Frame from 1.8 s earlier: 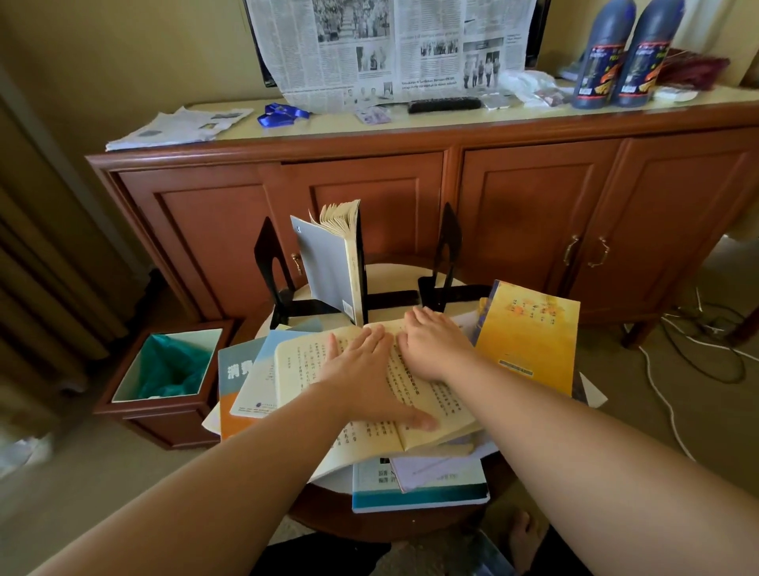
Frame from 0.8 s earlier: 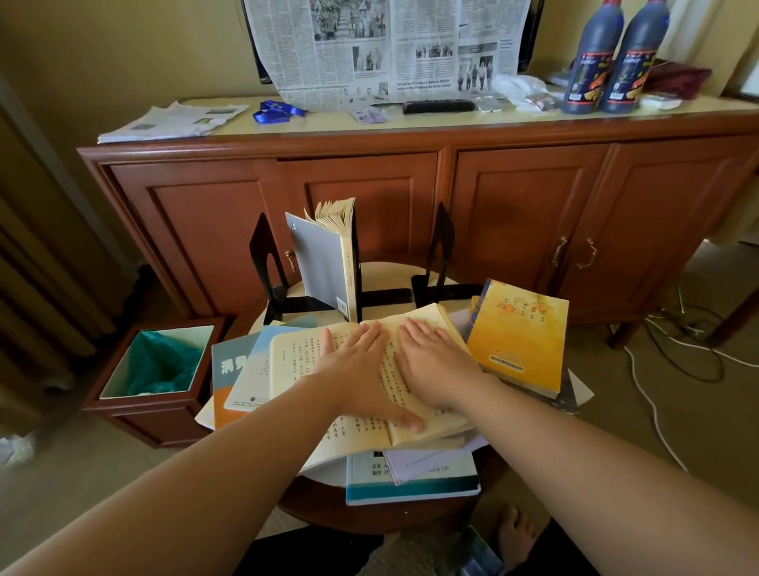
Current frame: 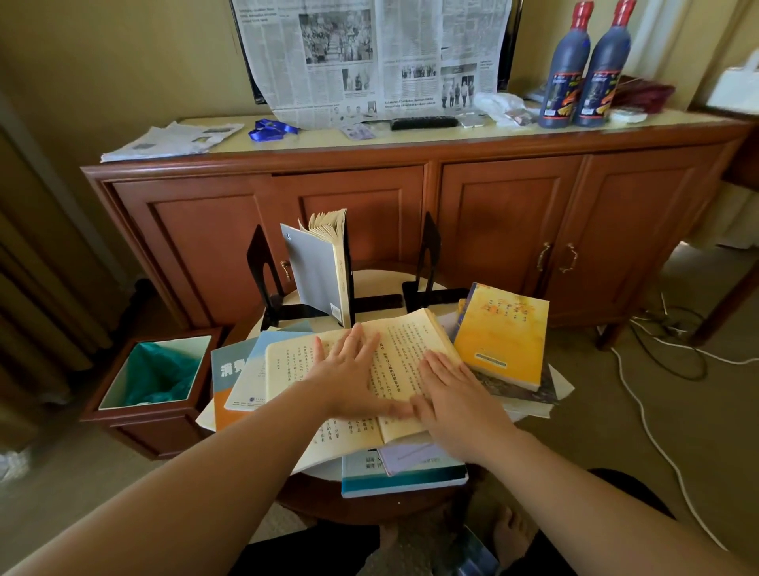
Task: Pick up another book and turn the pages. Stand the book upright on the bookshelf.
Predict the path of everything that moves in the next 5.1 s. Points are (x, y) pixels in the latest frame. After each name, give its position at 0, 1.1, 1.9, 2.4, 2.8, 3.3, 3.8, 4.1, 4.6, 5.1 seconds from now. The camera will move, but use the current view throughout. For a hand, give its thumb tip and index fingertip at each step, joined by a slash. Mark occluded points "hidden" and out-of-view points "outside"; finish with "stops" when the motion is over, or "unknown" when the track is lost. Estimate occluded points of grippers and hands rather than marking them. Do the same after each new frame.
blue illustrated paperback: (368, 386) (362, 380) (370, 322) (287, 290) (269, 259) (327, 256) (335, 263) (335, 263) (294, 279) (294, 279)
small light blue and white book: (248, 374) (248, 374) (248, 374) (248, 374) (248, 374) (248, 374) (248, 374) (248, 374) (248, 374) (305, 371)
left hand: (412, 404)/(377, 326) (322, 367)/(302, 355) (355, 340)/(347, 322) (289, 309)/(284, 280) (273, 275)/(265, 250) (332, 283)/(325, 246) (352, 309)/(330, 267) (353, 306)/(330, 265) (300, 319)/(271, 322) (306, 342)/(305, 348)
right hand: (409, 388)/(420, 354) (411, 364)/(415, 338) (398, 331)/(388, 305) (327, 328)/(356, 279) (335, 355)/(357, 315) (336, 355)/(358, 317) (335, 355)/(358, 319) (336, 355)/(358, 320) (338, 351)/(358, 324) (334, 347)/(350, 336)

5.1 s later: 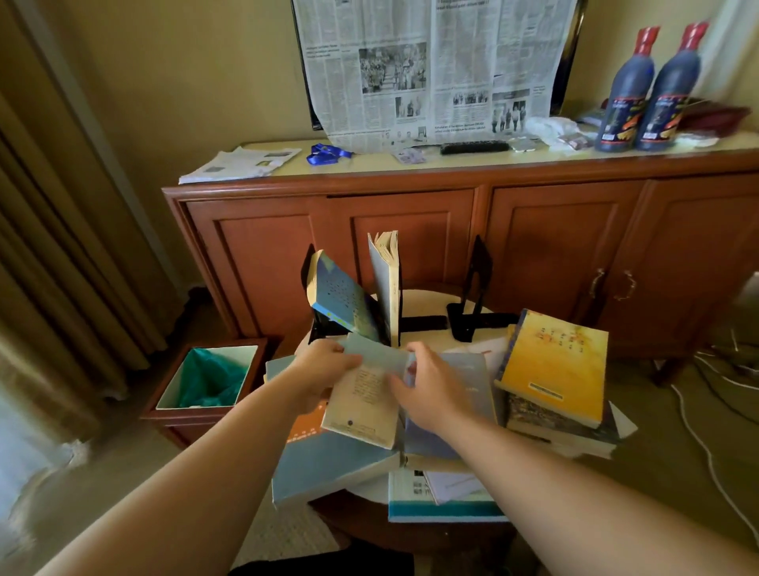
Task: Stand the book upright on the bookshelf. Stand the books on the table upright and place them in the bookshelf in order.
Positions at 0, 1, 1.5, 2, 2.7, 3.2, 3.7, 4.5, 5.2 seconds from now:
blue illustrated paperback: (344, 297) (344, 297) (344, 297) (344, 297) (328, 287) (354, 277) (375, 278) (394, 283) (395, 290)
thin gray paperback: (388, 285) (388, 285) (388, 285) (388, 285) (388, 285) (383, 254) (392, 254) (399, 252) (404, 252)
small light blue and white book: (368, 392) (546, 373) (546, 358) stops
thick gray and orange textbook: (326, 437) (326, 437) (334, 423) (317, 422) (275, 395) (282, 366) (332, 271) (378, 266) (374, 274)
left hand: (357, 360)/(356, 366) (443, 404)/(430, 376) (339, 399)/(325, 381) (312, 389)/(281, 394) (266, 366)/(249, 343) (274, 342)/(255, 321) (331, 262)/(312, 247) (373, 256)/(377, 261) (344, 359)/(312, 358)
right hand: (385, 367)/(401, 357) (555, 367)/(580, 357) (421, 402)/(430, 401) (342, 426)/(368, 400) (331, 317)/(340, 301) (361, 301)/(356, 264) (390, 299)/(385, 259) (388, 295)/(388, 244) (374, 302)/(384, 250)

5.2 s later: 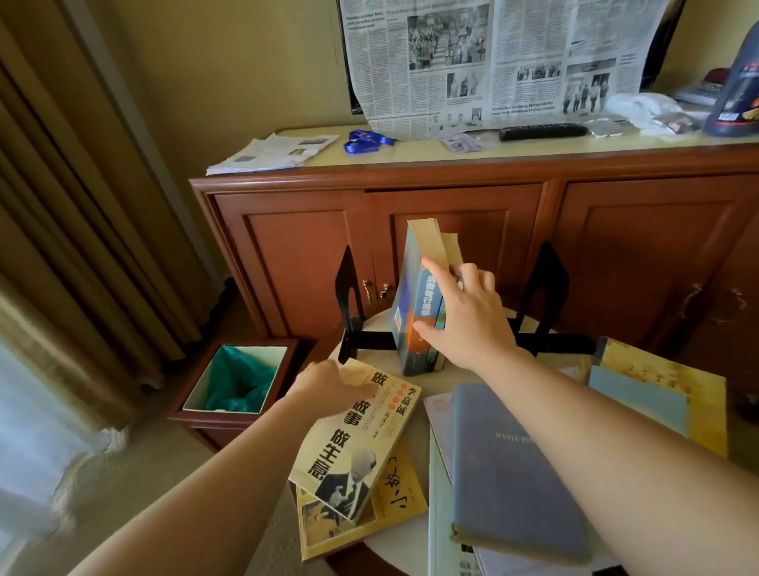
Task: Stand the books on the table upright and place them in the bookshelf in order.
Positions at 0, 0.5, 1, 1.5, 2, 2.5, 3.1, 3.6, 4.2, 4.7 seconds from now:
blue illustrated paperback: (442, 309) (440, 312) (441, 300) (440, 297) (448, 285) stops
cream book with a man's portrait: (356, 437) (344, 447) (335, 424) (372, 285) (406, 305) (398, 311) (393, 314) (392, 304) (399, 310) (406, 319)
yellow book with cover pictures: (362, 505) (362, 505) (362, 505) (362, 505) (362, 505) (356, 462) (357, 456) (355, 427) (353, 309) (394, 297)
left hand: (378, 385)/(341, 377) (359, 410)/(337, 396) (343, 373)/(335, 364) (365, 261)/(364, 269) (394, 283)/(413, 287) (357, 367)/(349, 354) (350, 419)/(295, 403) (353, 366)/(335, 336) (337, 262)/(323, 243) (406, 265)/(393, 261)
right hand: (416, 322)/(431, 259) (412, 329)/(429, 257) (411, 337)/(428, 257) (419, 341)/(423, 258) (411, 332)/(410, 265) (409, 341)/(412, 270) (411, 342)/(411, 271) (405, 344)/(411, 269) (409, 351)/(406, 269) (405, 348)/(411, 275)

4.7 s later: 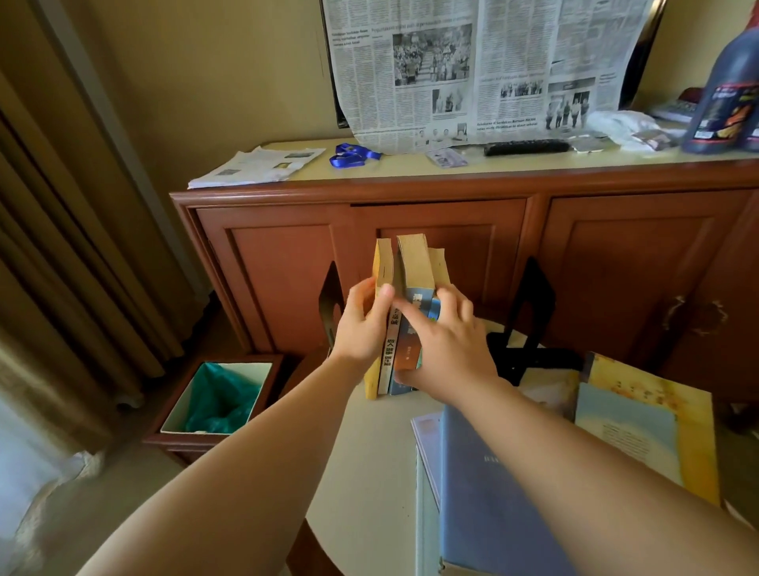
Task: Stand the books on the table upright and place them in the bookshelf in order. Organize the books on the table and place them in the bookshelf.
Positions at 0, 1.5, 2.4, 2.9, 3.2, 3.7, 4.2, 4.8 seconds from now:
blue illustrated paperback: (435, 306) (431, 334) stops
thin gray paperback: (440, 273) (443, 328) stops
small light blue and white book: (629, 436) (629, 436) (629, 436) (629, 436) (627, 447) (632, 439) (641, 459) (641, 459)
yellow book with cover pictures: (379, 315) (378, 330) stops
thick lavender book: (504, 499) (504, 498) (381, 485) (354, 486) stops
yellow book with blue spine: (670, 406) (670, 406) (670, 406) (670, 406) (670, 406) (596, 405) (467, 434) (337, 368)
left hand: (391, 282)/(378, 277) (400, 381)/(389, 366) (384, 494)/(323, 474) (411, 480)/(384, 426) (564, 453)/(527, 422) (560, 445)/(574, 446) (417, 502)/(438, 456) (335, 405)/(340, 373)
right hand: (391, 368)/(397, 293) (519, 462)/(524, 428) (405, 549)/(415, 466) (626, 467)/(650, 456) (629, 472)/(686, 466) (626, 472)/(679, 459) (509, 442)/(529, 426) (339, 391)/(374, 338)

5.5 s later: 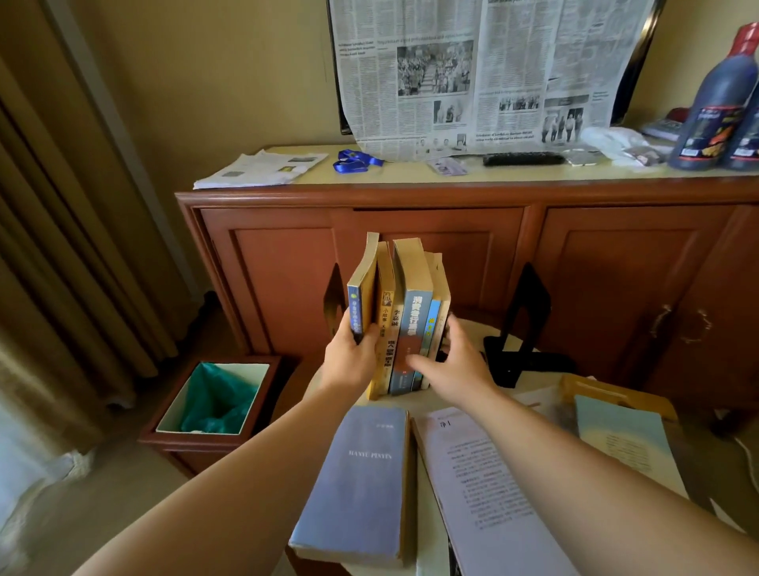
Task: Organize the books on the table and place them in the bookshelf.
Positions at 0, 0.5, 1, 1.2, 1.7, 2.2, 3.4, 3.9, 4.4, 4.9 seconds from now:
blue illustrated paperback: (431, 323) (422, 322) (413, 323) (406, 323) (417, 321) (420, 323) (406, 329) stops
thin gray paperback: (441, 311) (432, 312) (422, 311) (414, 311) (425, 311) (430, 314) (426, 325) stops
small light blue and white book: (629, 447) (629, 447) (629, 447) (629, 447) (629, 447) (629, 447) (629, 447) (629, 447) (630, 454) (666, 457)
thick gray and orange textbook: (412, 317) (405, 316) (396, 316) (388, 314) (400, 313) (401, 318) (385, 327) stops
cream book with a man's portrait: (395, 327) (387, 321) (378, 316) (370, 314) (381, 316) (383, 326) (366, 337) stops
yellow book with cover pictures: (383, 318) (374, 311) (366, 308) (357, 306) (369, 307) (372, 315) (349, 329) stops
yellow book with blue spine: (362, 297) (364, 317) (355, 318) (347, 318) (358, 317) (360, 322) (340, 346) stops
left hand: (372, 324)/(374, 305) (391, 317)/(370, 315) (390, 327)/(372, 313) (386, 322)/(367, 315) (396, 327)/(371, 313) (386, 333)/(361, 324) (417, 520)/(382, 446) (416, 502)/(382, 445) (417, 496)/(385, 447) (469, 491)/(441, 445)
right hand: (410, 356)/(427, 318) (379, 365)/(423, 312) (373, 372)/(420, 312) (371, 375)/(414, 313) (373, 366)/(423, 312) (388, 368)/(424, 313) (462, 518)/(484, 464) (546, 467)/(565, 464) (599, 482)/(686, 482) (692, 473)/(733, 483)

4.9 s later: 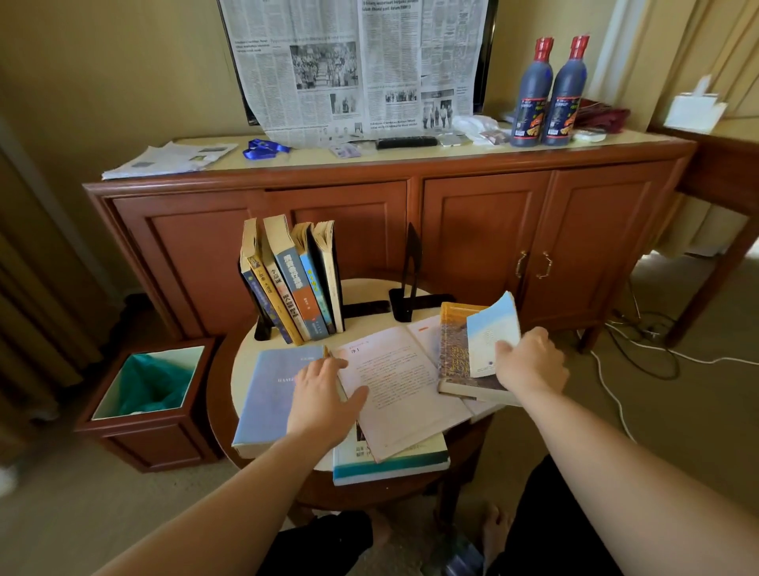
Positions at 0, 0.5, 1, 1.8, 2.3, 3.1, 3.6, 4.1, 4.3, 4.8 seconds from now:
small light blue and white book: (493, 336) (387, 357) (368, 371) (366, 372) (372, 380) (383, 394) (355, 383) (343, 356) (306, 368) (300, 366)
brown and orange Simon & Schuster handbook: (472, 349) (472, 349) (476, 347) (468, 345) (355, 344) (294, 376) (280, 382) stops
left hand: (366, 381)/(347, 358) (371, 365)/(354, 353) (407, 385)/(389, 354) (449, 367)/(427, 353) (328, 379)/(331, 372) (294, 380)/(274, 355) (344, 369)/(345, 385) (317, 363)/(322, 353) (272, 376)/(273, 356) (362, 384)/(355, 355)
right hand: (505, 341)/(528, 343) (419, 358)/(424, 364) (461, 362)/(495, 343) (455, 360)/(490, 344) (347, 366)/(393, 323) (357, 458)/(380, 391) (371, 381)/(375, 388) (357, 395)/(364, 368) (415, 391)/(395, 364) (444, 427)/(423, 392)

